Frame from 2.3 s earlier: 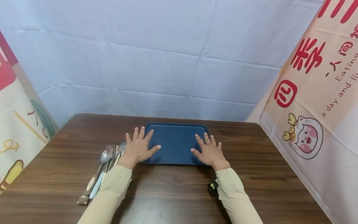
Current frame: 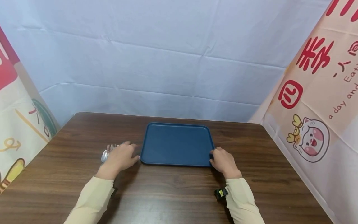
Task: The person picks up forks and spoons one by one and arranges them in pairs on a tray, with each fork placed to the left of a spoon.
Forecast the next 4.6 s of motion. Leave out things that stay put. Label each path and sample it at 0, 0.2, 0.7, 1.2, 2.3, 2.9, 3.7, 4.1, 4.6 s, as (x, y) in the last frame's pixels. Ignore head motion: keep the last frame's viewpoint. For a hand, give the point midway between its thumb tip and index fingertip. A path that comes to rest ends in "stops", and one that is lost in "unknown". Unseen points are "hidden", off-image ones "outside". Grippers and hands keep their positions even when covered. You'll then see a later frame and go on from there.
fork with pale yellow handle: hidden hidden hidden hidden (106, 168) (106, 166) (107, 163) (110, 160) (122, 154)
left hand: (142, 152) (139, 153) (130, 161) (124, 168) (113, 171) (112, 169) (113, 165) (118, 163) (130, 155)

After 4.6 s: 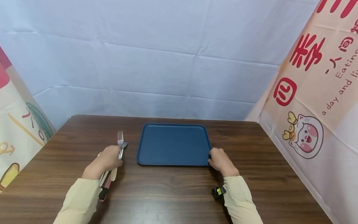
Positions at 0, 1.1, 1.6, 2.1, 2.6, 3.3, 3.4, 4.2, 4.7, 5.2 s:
fork with pale yellow handle: (117, 156) (137, 148) (144, 144) (147, 143) stops
left hand: (126, 156) (144, 148) (150, 145) (152, 143) (152, 144) (153, 144) (153, 144) (154, 146) (161, 146) (158, 147)

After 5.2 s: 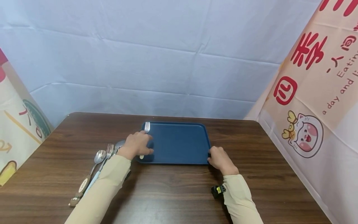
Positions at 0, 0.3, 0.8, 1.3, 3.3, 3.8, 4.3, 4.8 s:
spoon with brown bear handle: (91, 177) (91, 177) (91, 177) hidden hidden hidden hidden (83, 171)
left hand: (157, 145) (153, 146) (142, 150) (132, 155) unknown

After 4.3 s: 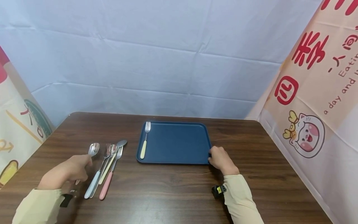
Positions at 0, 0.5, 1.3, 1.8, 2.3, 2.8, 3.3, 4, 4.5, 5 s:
spoon with brown bear handle: hidden (84, 170) (98, 162) (108, 156) (116, 152) (127, 148) (135, 144) (144, 141) (149, 140) (154, 141)

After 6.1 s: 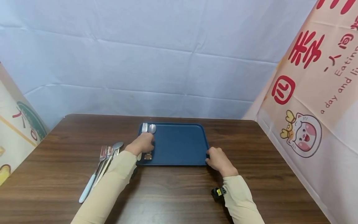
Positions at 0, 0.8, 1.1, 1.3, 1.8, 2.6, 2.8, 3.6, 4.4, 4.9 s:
left hand: (156, 147) (159, 145) (156, 146) (153, 148) (144, 153) (129, 158) (126, 160) (120, 164) (106, 174) unknown

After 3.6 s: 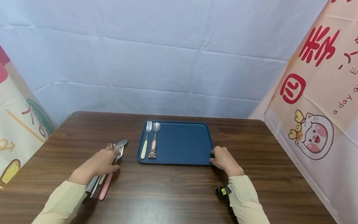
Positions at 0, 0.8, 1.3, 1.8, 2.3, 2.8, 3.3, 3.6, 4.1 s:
fork with light blue handle: (100, 172) (99, 171) (98, 171) (97, 170) (96, 163) (96, 163) (103, 157) (109, 152) (118, 147)
left hand: (124, 161) (111, 172) unknown

